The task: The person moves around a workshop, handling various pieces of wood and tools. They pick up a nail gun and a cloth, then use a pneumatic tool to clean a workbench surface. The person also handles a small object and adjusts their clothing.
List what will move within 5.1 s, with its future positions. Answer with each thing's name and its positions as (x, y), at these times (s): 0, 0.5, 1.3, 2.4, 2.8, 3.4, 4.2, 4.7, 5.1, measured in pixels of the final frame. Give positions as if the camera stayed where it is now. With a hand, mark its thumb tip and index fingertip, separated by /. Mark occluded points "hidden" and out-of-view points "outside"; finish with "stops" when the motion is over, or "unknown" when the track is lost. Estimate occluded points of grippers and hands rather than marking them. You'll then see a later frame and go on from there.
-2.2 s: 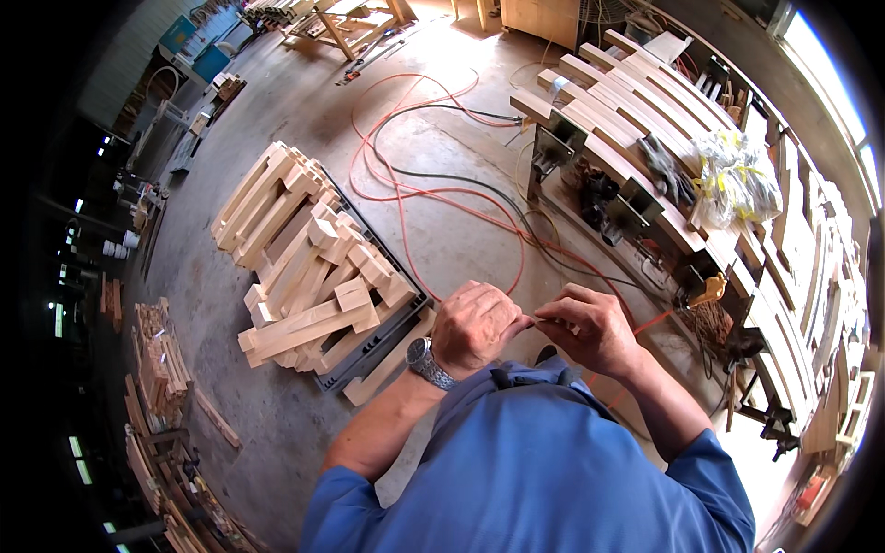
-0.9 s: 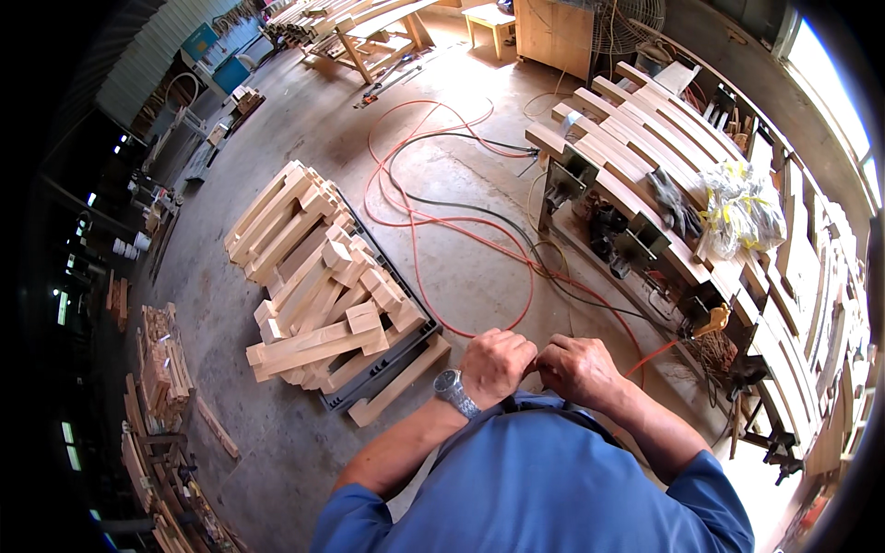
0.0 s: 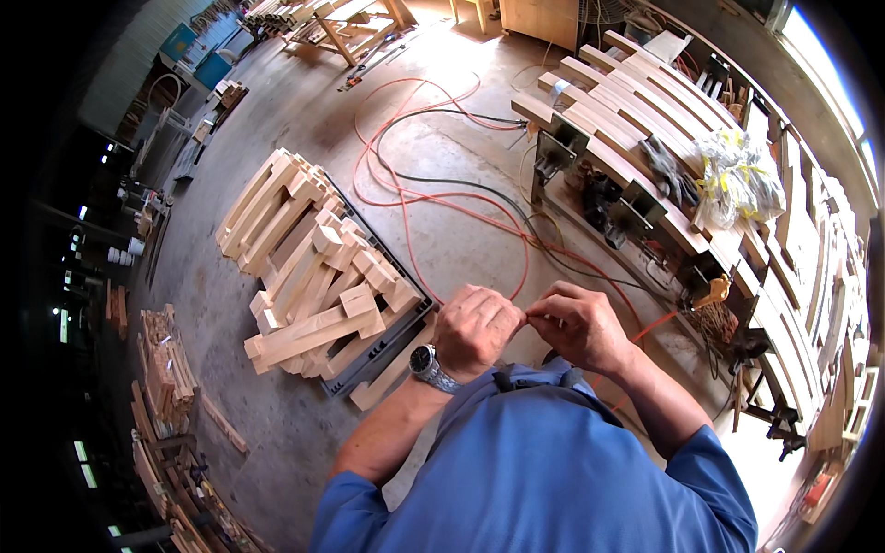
left hand: (519, 317)/(513, 320) (553, 345)/(541, 346) (600, 355)/(604, 351) (606, 374)/(609, 365) (602, 375)/(606, 369) (599, 385)/(601, 378) (654, 395)/(654, 385) (646, 389)/(647, 384) (638, 388)/(637, 383)
right hand: (537, 327)/(533, 320) (563, 351)/(564, 351) (605, 364)/(611, 366) (602, 385)/(608, 386) (602, 384)/(607, 386) (594, 393)/(599, 389) (662, 422)/(666, 423) (645, 404)/(651, 402) (636, 401)/(642, 406)

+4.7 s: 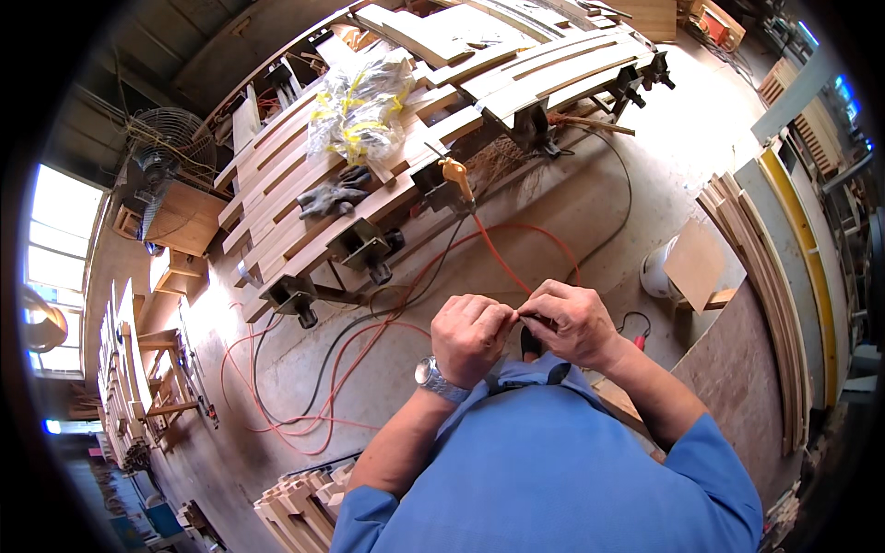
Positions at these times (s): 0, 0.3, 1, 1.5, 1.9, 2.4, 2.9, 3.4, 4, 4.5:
left hand: (514, 314)/(506, 317) (514, 317)/(506, 321) (515, 322)/(517, 307) (519, 331)/(520, 325) (521, 333)/(519, 329) (506, 321)/(508, 313) (518, 332)/(523, 325) (520, 339)/(517, 340) (510, 329)/(509, 324) (518, 337)/(522, 332)
right hand: (529, 320)/(529, 314) (528, 322)/(534, 319) (532, 314)/(544, 310) (533, 320)/(546, 320) (533, 326)/(548, 325) (533, 327)/(548, 324) (535, 323)/(550, 321) (540, 340)/(548, 330) (536, 334)/(550, 330) (539, 333)/(551, 331)

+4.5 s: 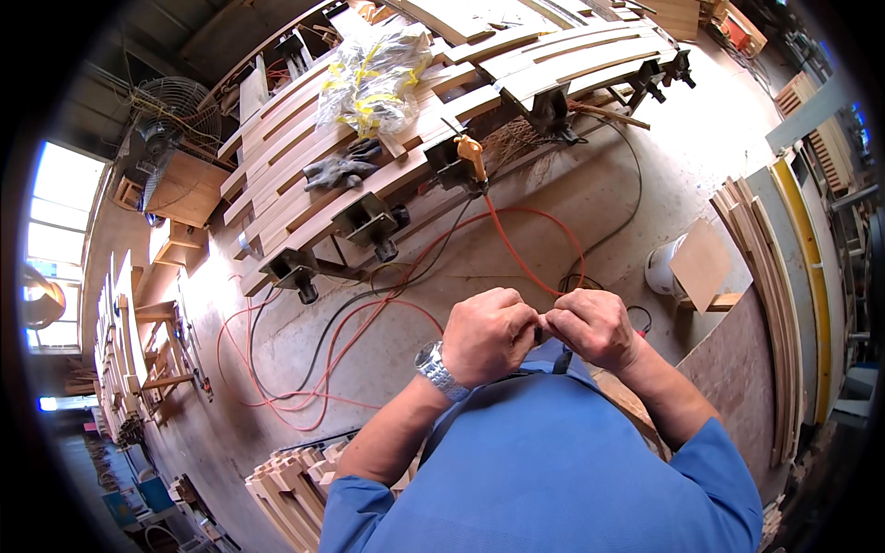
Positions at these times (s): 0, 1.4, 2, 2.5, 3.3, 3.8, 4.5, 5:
left hand: (529, 325)/(534, 321) (517, 325)/(520, 325) (508, 337)/(510, 335) (519, 335)/(522, 324) (530, 339)/(533, 338) (533, 333)/(538, 329) (529, 333)/(529, 332) (482, 361)/(483, 359)
right hand: (551, 323)/(563, 321) (536, 330)/(554, 328) (529, 339)/(542, 335) (545, 336)/(561, 332) (551, 327)/(568, 320) (551, 329)/(569, 325) (552, 334)/(567, 333) (590, 329)/(593, 326)

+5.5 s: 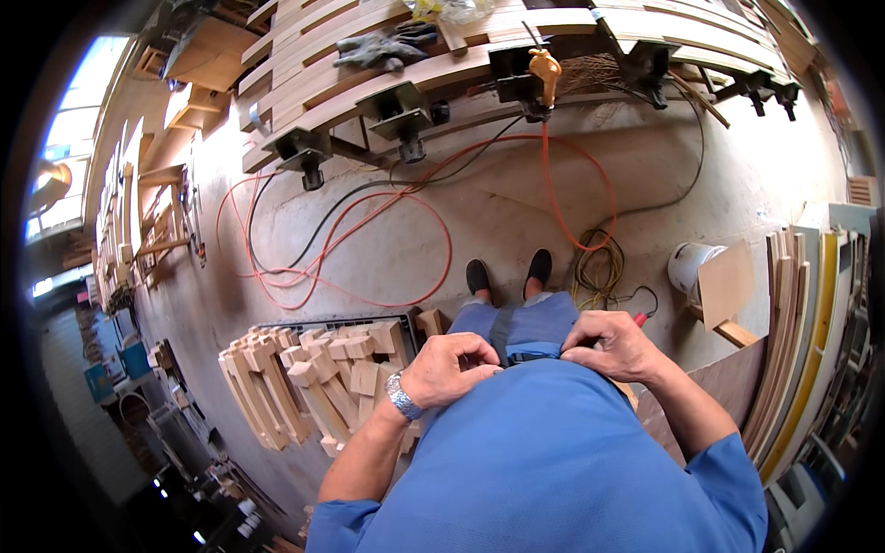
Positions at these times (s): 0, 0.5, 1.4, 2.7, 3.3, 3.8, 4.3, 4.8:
black strap with buckle: (532, 355) (468, 372) (304, 339) (199, 304) (172, 273) (154, 181) hidden hidden
left hand: (496, 372)/(494, 361) (487, 362)/(486, 350) (352, 330)/(349, 329) (229, 303)/(236, 295) (196, 271)/(203, 268) (182, 282)/(187, 281) (230, 281)/(235, 285) (198, 272)/(202, 271)
right hand: (568, 355)/(571, 351) (504, 363)/(522, 348) (363, 323)/(382, 310) (229, 296)/(241, 284) (194, 261)/(208, 253) (185, 164)/(191, 169) (208, 145)/(222, 128) (179, 161)/(188, 143)

